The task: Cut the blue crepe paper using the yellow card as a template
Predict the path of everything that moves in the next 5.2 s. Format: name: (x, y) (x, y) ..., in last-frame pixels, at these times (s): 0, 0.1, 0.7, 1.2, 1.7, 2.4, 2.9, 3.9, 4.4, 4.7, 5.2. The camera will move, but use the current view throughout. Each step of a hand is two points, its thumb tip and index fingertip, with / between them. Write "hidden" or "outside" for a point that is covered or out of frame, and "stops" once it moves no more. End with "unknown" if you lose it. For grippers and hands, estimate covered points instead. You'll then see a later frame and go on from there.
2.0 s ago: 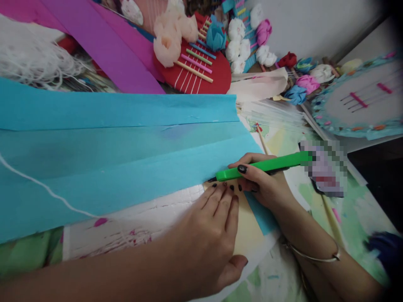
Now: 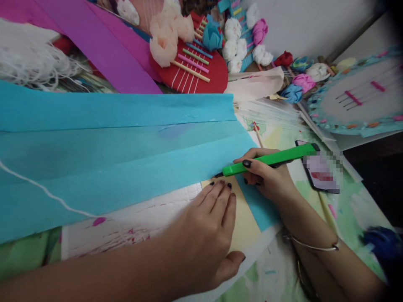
green utility knife: (266, 160) (266, 160) (268, 160) (270, 159) (273, 157) (274, 156) (278, 154) (281, 153) (282, 153) (282, 153) (287, 150)
right hand: (240, 160)/(238, 166) (241, 160)/(238, 166) (244, 159)/(240, 164) (247, 158)/(244, 164) (250, 157)/(247, 163) (253, 156)/(250, 161) (255, 155)/(255, 162) (260, 155)/(263, 161) (261, 153)/(267, 161) (261, 154)/(268, 160) (269, 147)/(277, 155)

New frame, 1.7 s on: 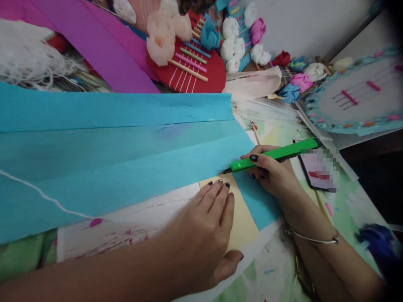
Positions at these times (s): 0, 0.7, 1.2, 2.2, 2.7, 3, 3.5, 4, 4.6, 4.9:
green utility knife: (271, 156) (272, 156) (276, 154) (279, 152) (280, 152) (280, 152) (284, 149) (283, 149) (341, 140) outside
yellow card: (240, 221) (240, 221) (240, 221) (240, 221) (240, 221) (240, 221) (240, 221) (242, 228) (154, 218) (137, 223)
left hand: (242, 251)/(235, 199) (241, 250)/(235, 198) (241, 249)/(235, 198) (241, 249)/(235, 198) (241, 249)/(236, 198) (240, 250)/(235, 198) (243, 256)/(235, 203) (239, 260)/(237, 209) (177, 262)/(182, 219) (236, 251)/(241, 232)
right hand: (248, 156)/(245, 162) (251, 156)/(248, 160) (253, 154)/(253, 161) (257, 154)/(261, 160) (259, 153)/(265, 160) (259, 153)/(265, 160) (267, 146)/(274, 155) (268, 144)/(272, 150) (324, 122)/(309, 102) (378, 150)/(365, 144)

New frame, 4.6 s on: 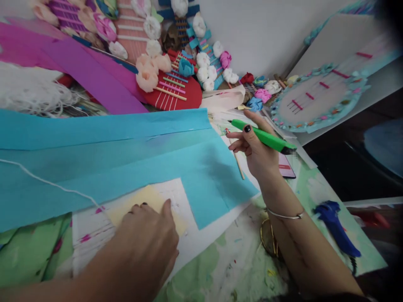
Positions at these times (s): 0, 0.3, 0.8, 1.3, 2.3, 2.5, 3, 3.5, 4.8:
green utility knife: (262, 136) (300, 143) (246, 193) (249, 200) (259, 199) (261, 200) (267, 205) (267, 208) (244, 198)
yellow card: (145, 206) (132, 210) stops
large blue crepe paper sheet: (120, 158) (120, 158) (133, 157) (145, 155) (142, 155) (142, 155) (138, 160) (133, 161) (134, 152)
left hand: (164, 237)/(167, 206) (207, 223)/(213, 210) (222, 206)/(220, 205) (218, 209)/(223, 203) (208, 204)/(222, 197) (210, 207)/(221, 198) (213, 203)/(223, 193) (201, 174)/(204, 174) (197, 192)/(207, 184)
right hand: (246, 126)/(245, 114) (260, 139)/(263, 137) (237, 216)/(235, 198) (241, 201)/(238, 205) (246, 192)/(242, 195) (248, 192)/(247, 195) (251, 196)/(247, 197) (251, 198)/(248, 201) (230, 200)/(225, 195)

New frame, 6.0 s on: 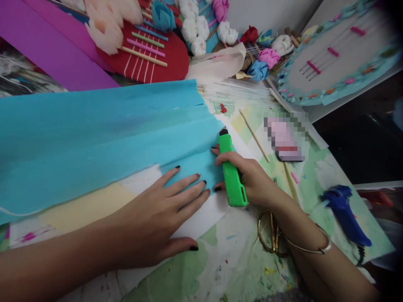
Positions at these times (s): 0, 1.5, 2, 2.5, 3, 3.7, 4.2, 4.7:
green utility knife: (232, 169) (232, 163) (233, 164) (234, 164) (239, 158) (235, 158) (238, 160) (234, 154)
left hand: (200, 242)/(209, 196) (190, 236)/(206, 190) (189, 233)/(206, 190) (184, 232)/(206, 198) (192, 226)/(206, 184) (188, 221)/(207, 186) (189, 222)/(208, 180) (190, 224)/(208, 181)
right hand: (215, 190)/(216, 168) (215, 179)/(217, 163) (216, 181)/(218, 164) (218, 183)/(219, 164) (221, 171)/(225, 155) (220, 169)/(221, 156) (222, 171)/(224, 157) (217, 163)/(221, 150)

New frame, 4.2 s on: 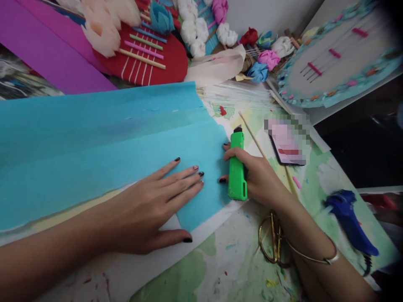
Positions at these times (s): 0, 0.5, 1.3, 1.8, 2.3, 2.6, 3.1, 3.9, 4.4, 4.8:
green utility knife: (237, 164) (233, 158) (231, 166) (230, 183) (233, 182) (234, 179) (234, 179) (231, 184) stops
large blue crepe paper sheet: (106, 143) (103, 143) (95, 147) (97, 144) (96, 144) (93, 145) (39, 147) stops
small blue crepe paper square: hidden hidden hidden (192, 205) (195, 207) (192, 198) (171, 152) (173, 142) (172, 153) (175, 155)
left hand: (187, 231)/(207, 187) (188, 233)/(206, 187) (189, 230)/(204, 181) (186, 221)/(199, 182) (186, 235)/(201, 190) (186, 220)/(199, 205) (164, 139)/(165, 143) (155, 118)/(164, 116) (169, 147)/(184, 151) (171, 178)/(189, 151)
right hand: (222, 176)/(223, 161) (216, 168)/(220, 154) (215, 175)/(215, 165) (216, 193)/(211, 184) (218, 194)/(214, 180) (218, 192)/(217, 178) (218, 193)/(216, 179) (218, 197)/(213, 183) stops

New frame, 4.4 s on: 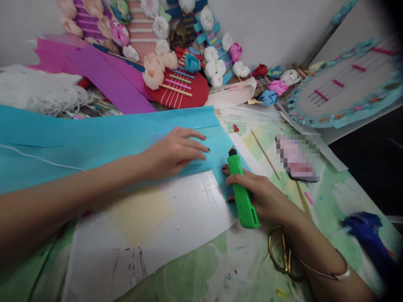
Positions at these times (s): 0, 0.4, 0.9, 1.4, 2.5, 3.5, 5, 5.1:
green utility knife: (242, 190) (242, 191) (242, 190) (242, 191) (243, 191) (224, 191) (260, 171) (265, 170)
small blue crepe paper square: (195, 159) (196, 161) (194, 158) (193, 156) (198, 155) (195, 158) (187, 157) (187, 157)
left hand: (194, 154)/(204, 158) (192, 180)/(207, 159) (195, 147)/(192, 140) (188, 138)/(188, 136) (192, 166)/(202, 174) (179, 179)/(186, 182) (186, 185)/(193, 181) (185, 185)/(193, 181)
right hand: (230, 200)/(225, 188) (231, 200)/(225, 189) (232, 200)/(226, 189) (232, 200)/(226, 189) (232, 201)/(226, 189) (212, 208)/(210, 190) (256, 165)/(260, 147) (258, 164)/(273, 137)

